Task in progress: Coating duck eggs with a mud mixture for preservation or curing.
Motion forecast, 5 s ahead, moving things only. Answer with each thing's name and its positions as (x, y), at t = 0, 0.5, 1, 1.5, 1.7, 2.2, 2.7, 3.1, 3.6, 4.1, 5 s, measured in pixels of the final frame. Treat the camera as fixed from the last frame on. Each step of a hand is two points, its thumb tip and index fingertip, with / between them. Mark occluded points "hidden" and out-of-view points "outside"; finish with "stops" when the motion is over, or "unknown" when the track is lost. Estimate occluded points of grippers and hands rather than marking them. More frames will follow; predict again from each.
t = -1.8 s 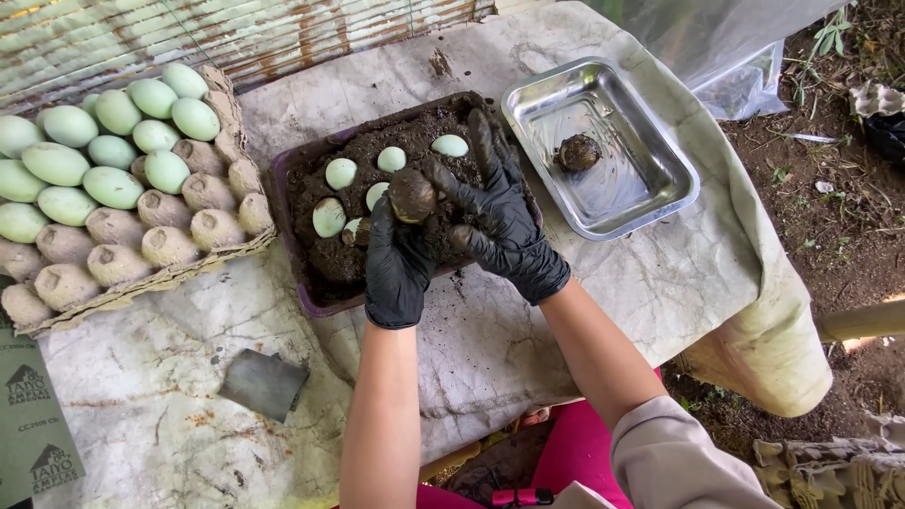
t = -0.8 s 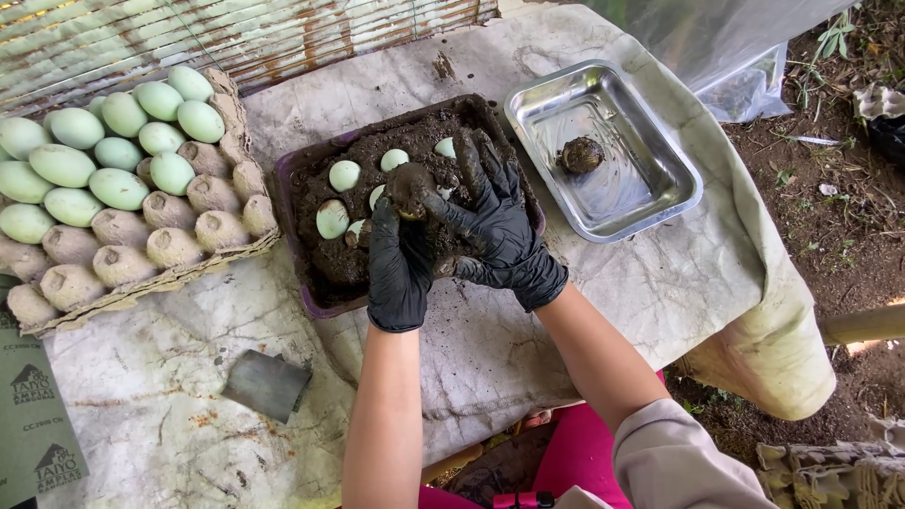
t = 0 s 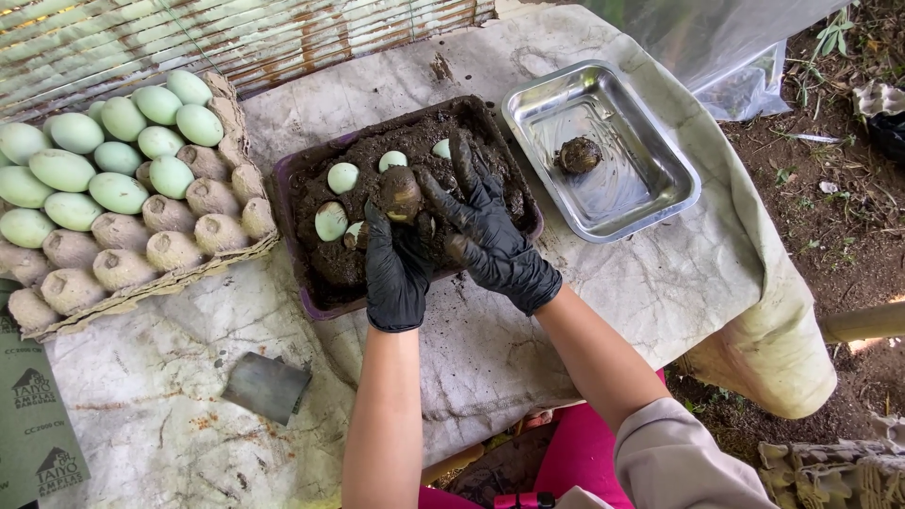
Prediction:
mud-coated duck egg: (400, 194) (447, 210) (400, 192) (400, 195) (413, 192) (420, 186) (420, 201) (412, 202) (426, 189) (420, 197) (405, 195)
left hand: (377, 210)/(398, 182) (420, 219)/(418, 193) (374, 216)/(388, 183) (389, 205)/(425, 184) (391, 205)/(424, 182) (400, 205)/(424, 180) (397, 208)/(412, 181) (399, 211)/(406, 183) (401, 214)/(396, 186) (399, 217)/(396, 190) (398, 227)/(381, 193)
right hand: (452, 231)/(430, 169) (472, 208)/(438, 164) (449, 260)/(422, 191) (457, 222)/(433, 162) (453, 233)/(438, 170) (433, 237)/(436, 159) (427, 251)/(430, 164) (422, 250)/(426, 164) (437, 234)/(442, 154) (427, 232)/(438, 168) (418, 245)/(418, 177)

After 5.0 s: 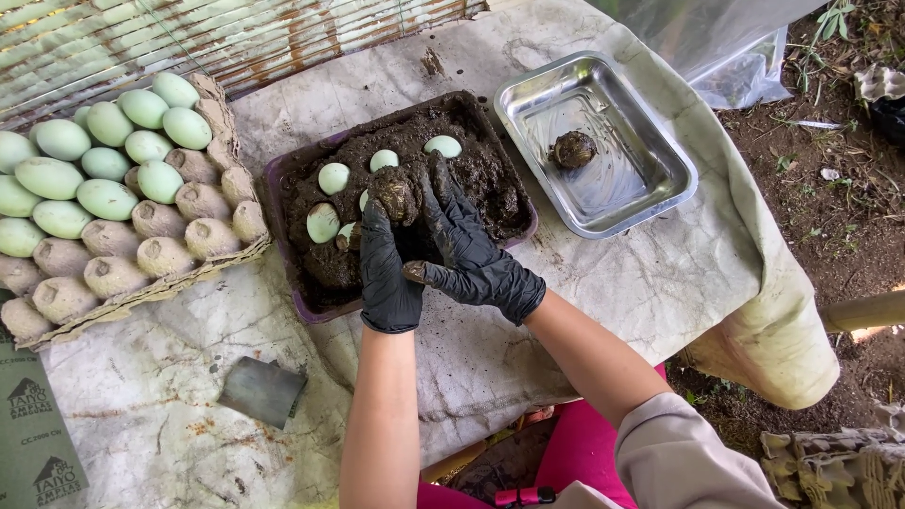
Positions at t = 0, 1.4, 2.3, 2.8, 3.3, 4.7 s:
mud-coated duck egg: (396, 195) (410, 193) (408, 186) (415, 197) (400, 193) (432, 212)
left hand: (391, 227)/(373, 193) (384, 212)/(386, 174) (427, 206)/(378, 172) (395, 221)/(389, 189) (405, 214)/(375, 187) (419, 234)/(403, 200)
right hand: (409, 246)/(408, 177) (415, 248)/(430, 166) (425, 247)/(429, 161) (425, 243)/(431, 162) (409, 247)/(417, 164) (431, 242)/(414, 171)

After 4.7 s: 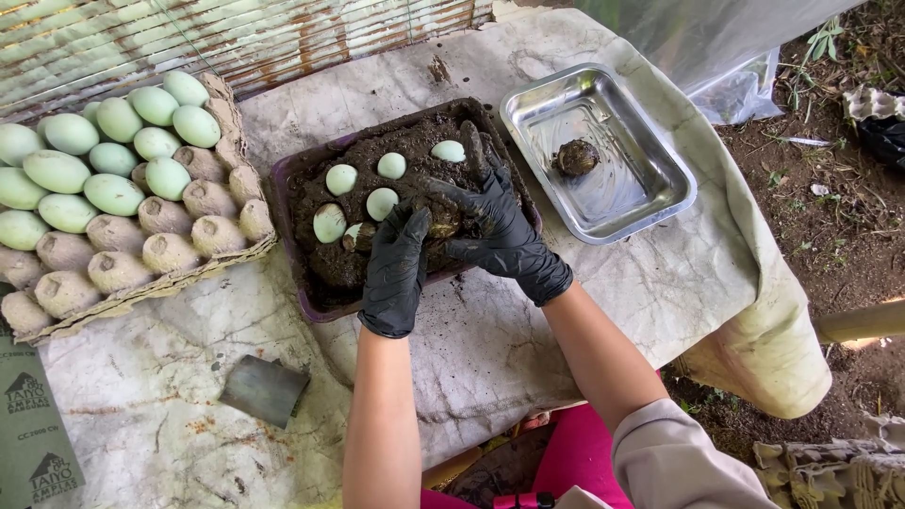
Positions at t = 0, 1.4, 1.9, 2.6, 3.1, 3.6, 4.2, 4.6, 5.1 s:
mud-coated duck egg: (437, 215) (428, 210) (416, 204) (427, 201) (468, 170) (620, 118) (627, 166) (640, 181) (640, 181)
left hand: (423, 236)/(407, 203) (423, 230)/(394, 199) (399, 226)/(391, 201) (407, 212)/(395, 192) (404, 222)/(394, 196) (370, 201)/(387, 183) (375, 209)/(363, 179) (295, 220)/(349, 173) (329, 209)/(315, 172)
right hand: (438, 242)/(422, 173) (434, 258)/(431, 173) (434, 250)/(435, 168) (431, 244)/(435, 170) (483, 161)/(466, 158) (604, 121)/(631, 95) (609, 166)/(632, 148) (520, 153)/(537, 110) (427, 246)/(388, 221)

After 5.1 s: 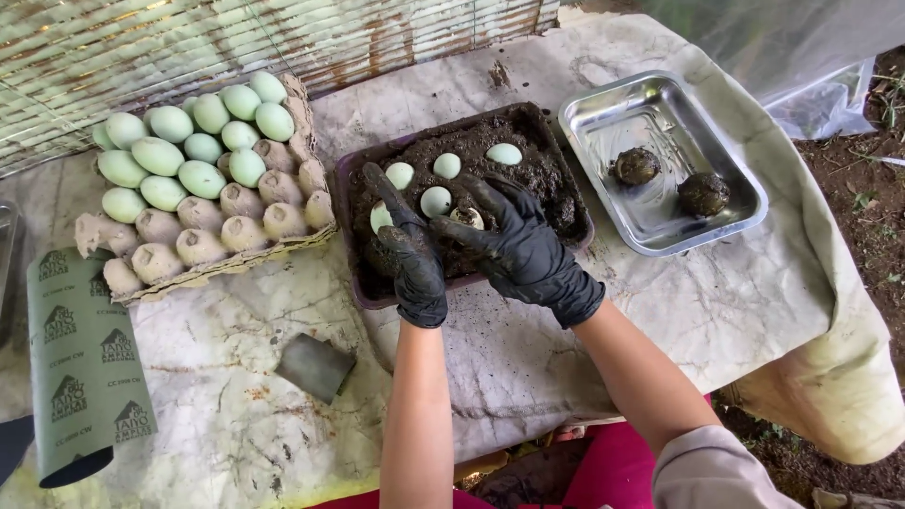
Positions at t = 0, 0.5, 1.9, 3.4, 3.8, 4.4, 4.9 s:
left hand: (385, 207)/(375, 171) (387, 205)/(385, 165) (451, 204)/(430, 174) (464, 217)/(461, 198) (458, 214)/(460, 194) (442, 220)/(453, 196) (429, 226)/(446, 199)
right hand: (474, 248)/(440, 221) (468, 252)/(452, 220) (441, 252)/(463, 202) (486, 213)/(491, 171) (502, 191)/(532, 154) (528, 195)/(520, 190) (518, 240)/(510, 198)

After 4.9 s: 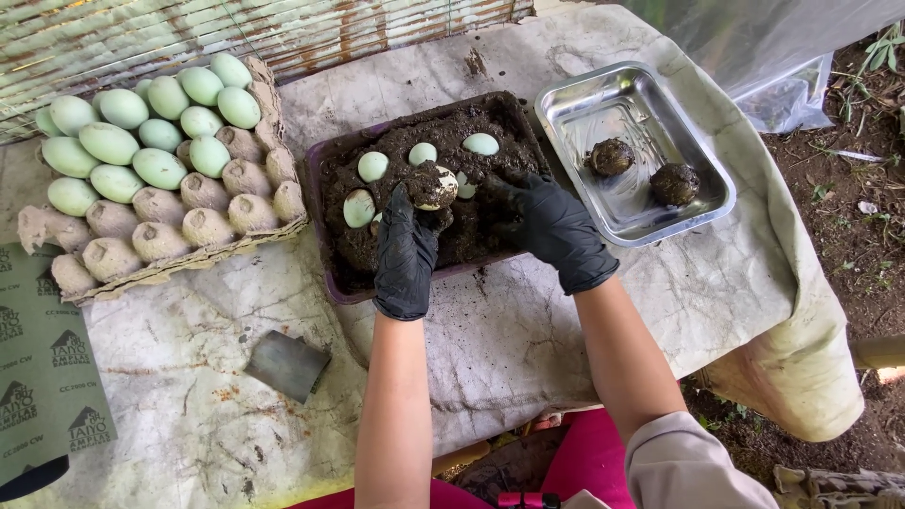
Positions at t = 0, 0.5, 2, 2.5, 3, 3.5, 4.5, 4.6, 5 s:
mud-coated duck egg: (433, 187) (433, 185) (519, 183) (510, 170) (494, 178) (457, 194) (438, 191) (438, 195) (431, 187)
left hand: (400, 207)/(418, 179) (394, 208)/(415, 179) (410, 209)/(414, 193) (430, 226)/(422, 191) (406, 207)/(437, 196) (440, 212)/(432, 178) (400, 217)/(435, 201) stops
right hand: (491, 221)/(483, 179) (495, 211)/(489, 197) (510, 173)/(518, 157) (551, 122)/(516, 119) (470, 185)/(508, 121) (466, 204)/(472, 143) (472, 196)/(461, 174) (483, 189)/(467, 164) (450, 225)/(474, 138)

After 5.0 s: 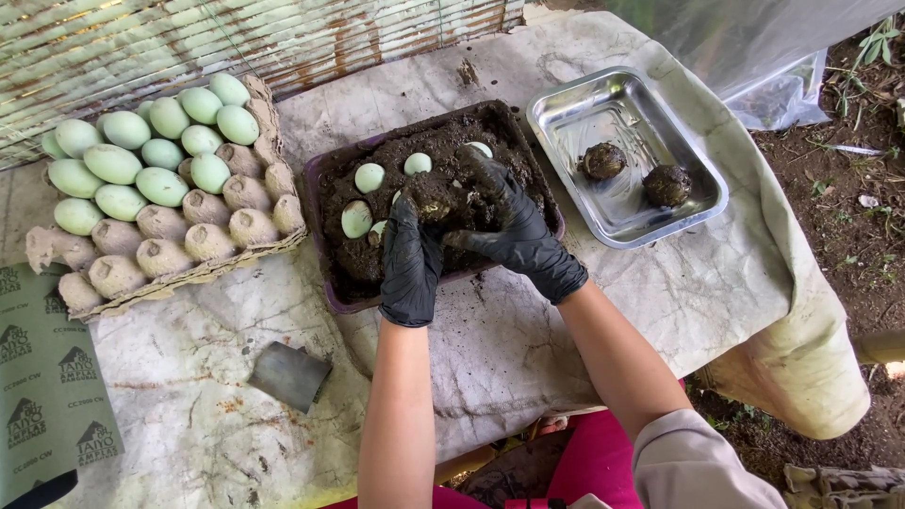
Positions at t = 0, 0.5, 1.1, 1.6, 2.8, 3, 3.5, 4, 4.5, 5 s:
mud-coated duck egg: (428, 198) (421, 196) (439, 201) (441, 204) (425, 198) (428, 196) (414, 195) (411, 185) (420, 181) (422, 179)
left hand: (396, 225)/(432, 207) (391, 224)/(427, 206) (387, 224)/(425, 204) (382, 220)/(421, 200) (371, 222)/(411, 200) (372, 220)/(411, 198) (360, 215)/(402, 189) (373, 207)/(392, 179) (380, 210)/(421, 181) (387, 203)/(418, 175)
right hand: (443, 235)/(464, 150) (466, 216)/(467, 180) (470, 199)/(484, 157) (484, 186)/(493, 162) (452, 231)/(441, 190) (467, 208)/(464, 183) (467, 201)/(464, 179) (494, 269)/(508, 246) (467, 293)/(480, 263) (462, 283)/(469, 269)

